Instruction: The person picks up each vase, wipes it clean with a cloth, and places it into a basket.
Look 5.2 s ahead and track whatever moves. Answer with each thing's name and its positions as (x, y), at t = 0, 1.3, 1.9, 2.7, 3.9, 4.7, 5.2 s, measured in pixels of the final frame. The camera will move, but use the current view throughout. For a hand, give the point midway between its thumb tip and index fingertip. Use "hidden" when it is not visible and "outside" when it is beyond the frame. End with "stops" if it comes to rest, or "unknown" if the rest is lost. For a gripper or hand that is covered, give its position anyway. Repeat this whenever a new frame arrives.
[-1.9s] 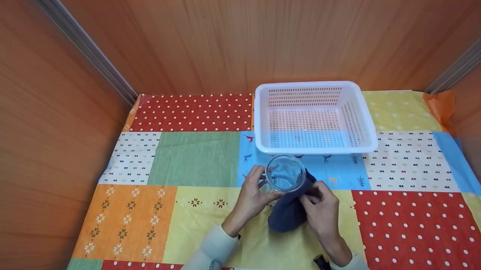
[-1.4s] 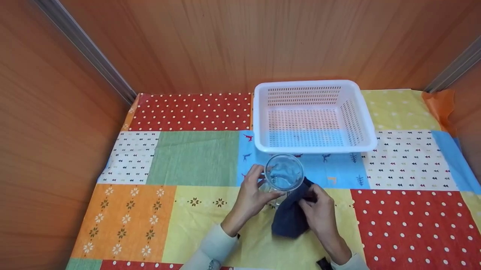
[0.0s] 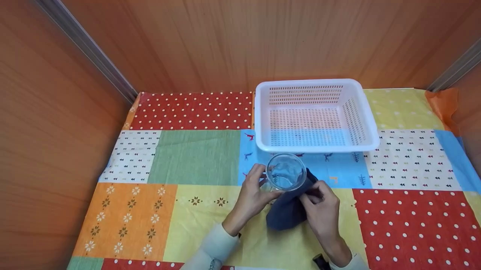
dark navy cloth: (289, 208) (292, 217) (289, 210) (291, 215) (290, 211) (290, 213) (291, 218)
right hand: (300, 191) (301, 202) (298, 193) (300, 199) (298, 194) (301, 198) (301, 201)

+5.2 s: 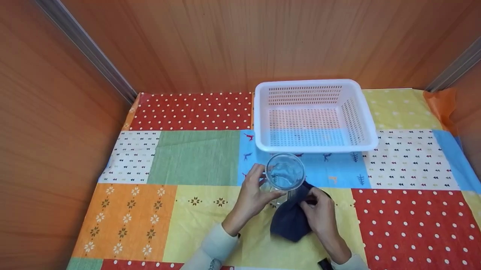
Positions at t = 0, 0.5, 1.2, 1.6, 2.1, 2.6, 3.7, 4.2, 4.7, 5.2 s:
right hand: (300, 201) (298, 191) (299, 192) (299, 198) (299, 196) (299, 190) (300, 197) (298, 196) stops

